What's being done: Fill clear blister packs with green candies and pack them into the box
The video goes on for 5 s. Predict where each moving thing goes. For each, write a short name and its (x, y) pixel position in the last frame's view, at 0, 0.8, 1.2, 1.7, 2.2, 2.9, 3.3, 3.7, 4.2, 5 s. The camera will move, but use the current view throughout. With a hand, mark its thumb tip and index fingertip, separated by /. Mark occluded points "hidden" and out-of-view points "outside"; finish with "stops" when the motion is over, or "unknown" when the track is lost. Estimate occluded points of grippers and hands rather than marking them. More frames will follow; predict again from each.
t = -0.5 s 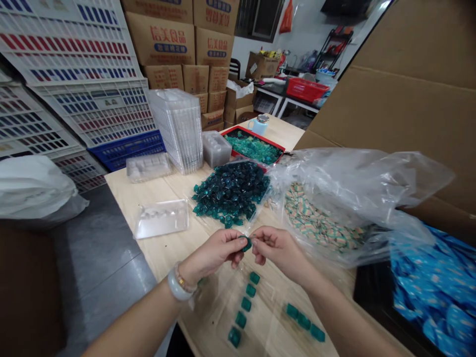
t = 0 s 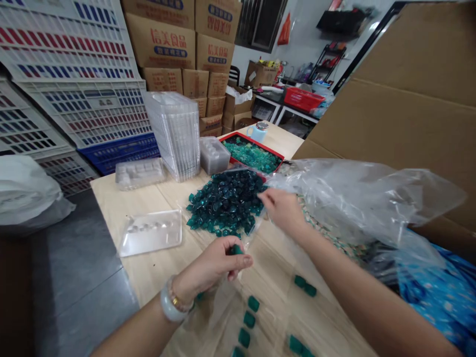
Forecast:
green square candy: (237, 251) (326, 286) (360, 320) (355, 324) (358, 332) (350, 332) (329, 298) stops
left hand: (252, 259)/(243, 261) (320, 281)/(321, 281) (356, 317)/(356, 321) (353, 320)/(341, 320) (352, 323)/(341, 327) (344, 327)/(346, 338) (313, 299)/(322, 290) (279, 278)/(288, 266) (221, 234)/(224, 228) (343, 356)/outside
right hand: (260, 195)/(261, 203) (328, 296)/(318, 284) (353, 325)/(343, 310) (372, 338)/(358, 327) (373, 345)/(367, 345) (352, 343)/(345, 329) (326, 302)/(321, 295) (321, 301)/(318, 290) (232, 219)/(229, 217) outside/(330, 350)

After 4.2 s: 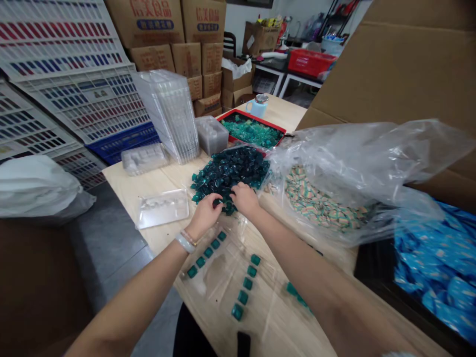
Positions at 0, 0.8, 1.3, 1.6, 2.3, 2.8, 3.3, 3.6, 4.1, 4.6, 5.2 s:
green square candy: hidden (317, 285) (323, 257) (328, 260) stops
green square candy: hidden (304, 291) (317, 265) (322, 268) (346, 296) (345, 300) (341, 277) (340, 268) stops
left hand: (222, 206)/(225, 200) (327, 289)/(324, 292) (326, 270)/(330, 262) (331, 274)/(329, 259) (356, 296)/(350, 300) (368, 306)/(349, 298) (370, 306)/(355, 280) (316, 299)/(318, 288) (314, 307)/(313, 299) (310, 303)/(312, 299) (312, 320)/(307, 324)
right hand: (233, 193)/(230, 192) (327, 295)/(318, 286) (335, 262)/(328, 258) (338, 268)/(330, 255) (356, 308)/(349, 298) (355, 311)/(348, 301) (359, 306)/(346, 296) (348, 274)/(341, 271) (319, 295)/(318, 302) (315, 285)/(314, 294) (317, 289)/(312, 293)

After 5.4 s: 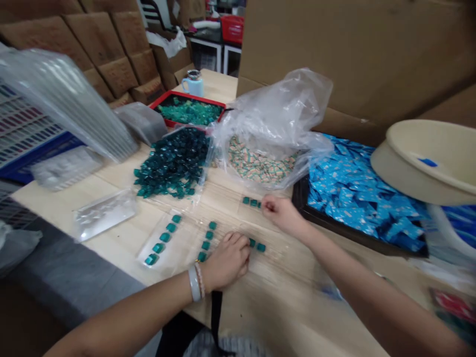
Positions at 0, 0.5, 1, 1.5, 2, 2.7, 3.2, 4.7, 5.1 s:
green square candy: hidden hidden hidden (245, 188) (271, 251) (270, 251) (269, 251) (269, 251) (358, 295)
green square candy: hidden hidden hidden hidden hidden (263, 251) (278, 296) (297, 277) outside
clear plastic candy tray: (257, 260) (257, 260) (257, 260) (257, 260) (257, 260) (257, 260) (257, 260) (268, 271) (375, 309)
left hand: (249, 259)/(253, 259) (170, 164)/(171, 163) (183, 173)/(181, 170) (194, 175)/(195, 171) (192, 179)/(191, 177) (266, 260)/(264, 247) (283, 298)/(279, 305) (272, 299)/(273, 302) (348, 308)/(342, 289)
right hand: (266, 213)/(263, 216) (174, 90)/(172, 95) (186, 141)/(175, 138) (241, 190)/(239, 187) (273, 255)/(270, 255) (265, 262)/(265, 253) (278, 302)/(274, 293) (293, 302)/(287, 281) outside/(456, 351)

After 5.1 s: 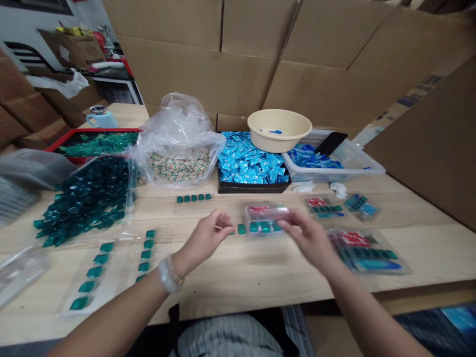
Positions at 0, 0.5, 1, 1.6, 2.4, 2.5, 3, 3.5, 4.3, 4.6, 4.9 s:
green square candy: (266, 227) (268, 221) (280, 224) (282, 223) (279, 216) (278, 213) (284, 190) (254, 201) (225, 255) stops
green square candy: (277, 226) (277, 219) (289, 223) (289, 224) (287, 215) (286, 213) (295, 187) (263, 196) (234, 253) stops
clear plastic candy tray: (257, 224) (266, 220) (273, 221) (272, 219) (270, 217) (270, 214) (275, 193) (244, 206) (221, 255) stops
blister pack with red card and blue pen: (266, 217) (266, 217) (275, 220) (273, 219) (270, 217) (271, 214) (276, 194) (245, 207) (222, 257) stops
small white-green wrapped packet: hidden hidden hidden hidden hidden hidden hidden hidden (266, 208) (282, 203) (286, 194)
left hand: (231, 228)/(230, 221) (254, 211)/(251, 214) (261, 212)/(260, 202) (269, 208)/(265, 204) unknown
right hand: (279, 224)/(276, 218) (287, 208)/(283, 211) (292, 211)/(287, 210) (290, 212)/(285, 213) (290, 201)/(286, 200) (291, 202)/(286, 199) (299, 175)/(284, 183) (269, 198)/(267, 192) (274, 216)/(272, 208) (282, 206)/(283, 204) (292, 194)/(292, 195)

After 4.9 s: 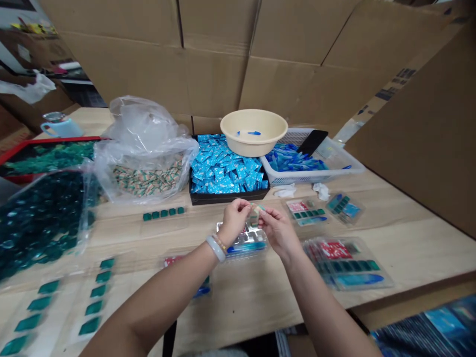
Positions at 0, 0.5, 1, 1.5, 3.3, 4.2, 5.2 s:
green square candy: (164, 213) (164, 213) (164, 213) (164, 213) (164, 213) (227, 232) (244, 236)
green square candy: (173, 211) (173, 211) (173, 211) (173, 211) (173, 211) (240, 231) (252, 238)
green square candy: (181, 210) (181, 210) (181, 210) (181, 210) hidden (253, 230) (260, 240)
clear plastic candy tray: (164, 218) (164, 218) (164, 218) (164, 218) (164, 218) (226, 232) (244, 235)
small white-green wrapped packet: (257, 209) (261, 203) (269, 212) (267, 215) hidden hidden hidden
left hand: (251, 207)/(251, 208) (261, 207)/(260, 206) (254, 219)/(255, 218) (256, 221)/(258, 227) (96, 255)/(107, 244) (189, 229)/(199, 233) (241, 234)/(238, 229)
right hand: (260, 210)/(263, 210) (261, 206)/(260, 201) (268, 210)/(269, 211) (268, 214)/(270, 212) (156, 213)/(151, 205) (244, 238)/(242, 233) (263, 234)/(258, 233)

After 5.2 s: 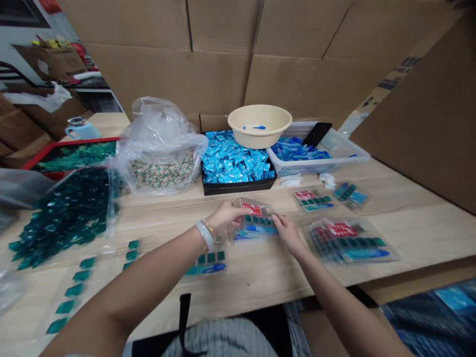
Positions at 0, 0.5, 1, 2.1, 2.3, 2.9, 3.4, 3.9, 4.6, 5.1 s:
green square candy: (254, 220) (261, 207) (244, 196) hidden hidden hidden hidden hidden (204, 210) (200, 213)
green square candy: (262, 222) (272, 205) (255, 194) hidden hidden hidden hidden hidden (212, 209) (208, 211)
green square candy: (269, 224) (281, 204) (264, 193) hidden hidden hidden hidden hidden (221, 207) (215, 210)
clear plastic candy tray: (254, 219) (263, 205) (246, 194) (209, 196) (212, 196) (208, 196) (210, 198) (198, 196) (203, 210) (197, 213)
blister pack with red card and blue pen: (254, 221) (262, 206) (244, 195) (208, 196) (211, 196) (209, 196) (211, 198) (200, 196) (203, 209) (196, 210)
small white-green wrapped packet: hidden hidden hidden (226, 171) (231, 174) (240, 175) (230, 172) (234, 172) (266, 202) (266, 203)
left hand: (253, 213)/(250, 209) (246, 203)/(248, 197) (226, 194)/(228, 190) (206, 206)/(217, 201) (207, 207)/(218, 201) (206, 209)/(214, 202) (211, 212)/(218, 203) (208, 210)/(214, 201) (194, 204)/(196, 199) (188, 202)/(187, 199)
right hand: (273, 217)/(268, 217) (285, 191)/(273, 195) (261, 185)/(254, 185) (223, 177)/(222, 170) (230, 177)/(229, 173) (237, 177)/(236, 175) (226, 176)/(224, 169) (232, 172)/(234, 171) (264, 202)/(267, 202) (268, 201)/(265, 201)

